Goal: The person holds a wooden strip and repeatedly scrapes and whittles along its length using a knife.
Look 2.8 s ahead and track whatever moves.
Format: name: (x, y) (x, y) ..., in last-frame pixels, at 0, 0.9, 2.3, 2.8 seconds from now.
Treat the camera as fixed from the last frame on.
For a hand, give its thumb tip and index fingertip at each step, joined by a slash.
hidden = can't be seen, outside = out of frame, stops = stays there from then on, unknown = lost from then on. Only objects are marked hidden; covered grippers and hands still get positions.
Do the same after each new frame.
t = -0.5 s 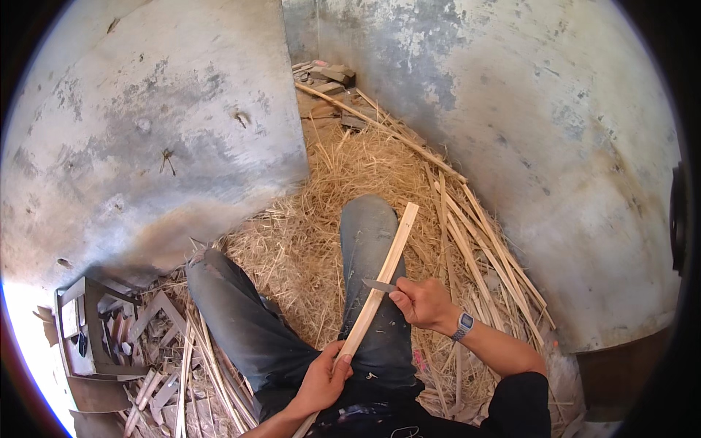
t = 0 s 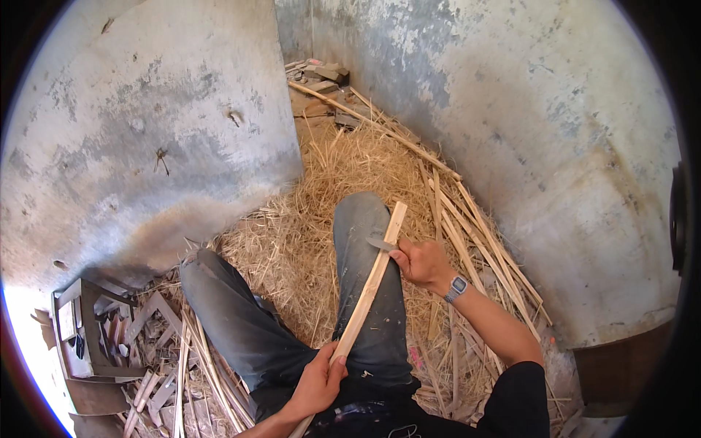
small steel knife: (387, 246) (382, 253) (366, 286) (363, 295)
left hand: (344, 358)/(343, 347) (339, 363)/(337, 350) (331, 348)/(347, 356) (331, 350)/(347, 358)
right hand: (392, 247)/(405, 253) (387, 256)/(404, 264) (367, 295)/(389, 295) (365, 302)/(389, 302)

